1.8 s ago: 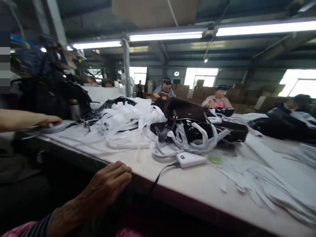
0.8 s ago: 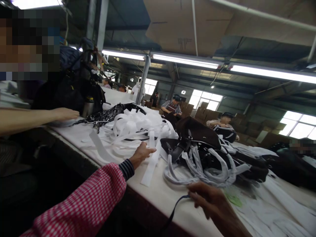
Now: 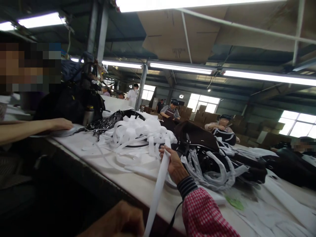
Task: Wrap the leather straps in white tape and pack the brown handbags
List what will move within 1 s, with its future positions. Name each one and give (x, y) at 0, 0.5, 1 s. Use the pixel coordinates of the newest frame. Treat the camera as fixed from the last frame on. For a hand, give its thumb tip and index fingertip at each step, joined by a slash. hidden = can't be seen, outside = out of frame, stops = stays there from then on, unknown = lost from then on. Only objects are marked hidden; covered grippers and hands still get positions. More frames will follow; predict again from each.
white tape sleeve: (160, 181) (151, 199) outside
right hand: (163, 145)/(162, 147) (152, 152)/(151, 149) outside

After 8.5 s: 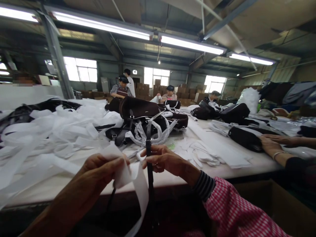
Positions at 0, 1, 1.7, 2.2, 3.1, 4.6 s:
white tape sleeve: (141, 191) (132, 231) outside outside outside outside
dark leather strap: (149, 161) (144, 160) (152, 159) (152, 159) (158, 162) (155, 172)
left hand: (125, 163)/(124, 174) (130, 192)/(129, 197) (146, 205)/(138, 212) (144, 207)/(136, 214) (147, 225)/(143, 208) (148, 218)/(149, 209)
right hand: (149, 160)/(144, 156) (138, 156)/(141, 160) (151, 145)/(152, 148) (148, 150)/(150, 153) (153, 152)/(154, 155) (153, 167)/(155, 168)

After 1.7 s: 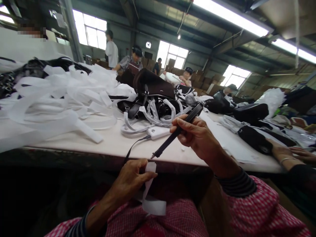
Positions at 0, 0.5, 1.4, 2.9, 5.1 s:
white tape sleeve: (151, 205) (149, 206) (150, 200) (144, 199) (64, 205)
dark leather strap: (175, 134) (174, 135) (175, 139) (169, 148) (118, 157)
left hand: (156, 172)/(147, 176) (154, 174)/(146, 177) (160, 188)/(153, 174) (159, 182)/(158, 176) (71, 215)/(51, 232)
right hand: (178, 120)/(175, 124) (173, 125)/(171, 129) (176, 128)/(173, 132) (171, 143)/(170, 145) (120, 151)/(125, 149)

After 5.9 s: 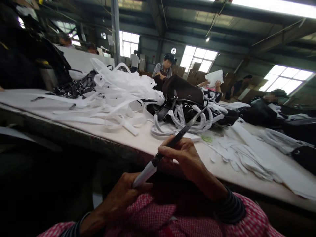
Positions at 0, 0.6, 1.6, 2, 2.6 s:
white tape sleeve: (140, 180) (145, 189) (144, 185) (145, 186) (146, 182)
dark leather strap: (165, 150) (169, 156) (169, 155) (169, 154) (168, 160)
left hand: (152, 185)/(141, 192) (154, 196)/(142, 222) (154, 193)/(141, 208) (153, 197)/(139, 209) (152, 185)/(145, 205)
right hand: (158, 148)/(163, 152) (165, 159)/(164, 161) (168, 155)/(168, 157) (166, 154)/(166, 157) (170, 160)/(169, 160)

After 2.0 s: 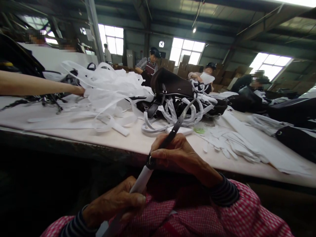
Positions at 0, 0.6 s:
left hand: (145, 199)/(132, 212) (143, 185)/(139, 207)
right hand: (152, 153)/(154, 156) (157, 158)/(157, 159)

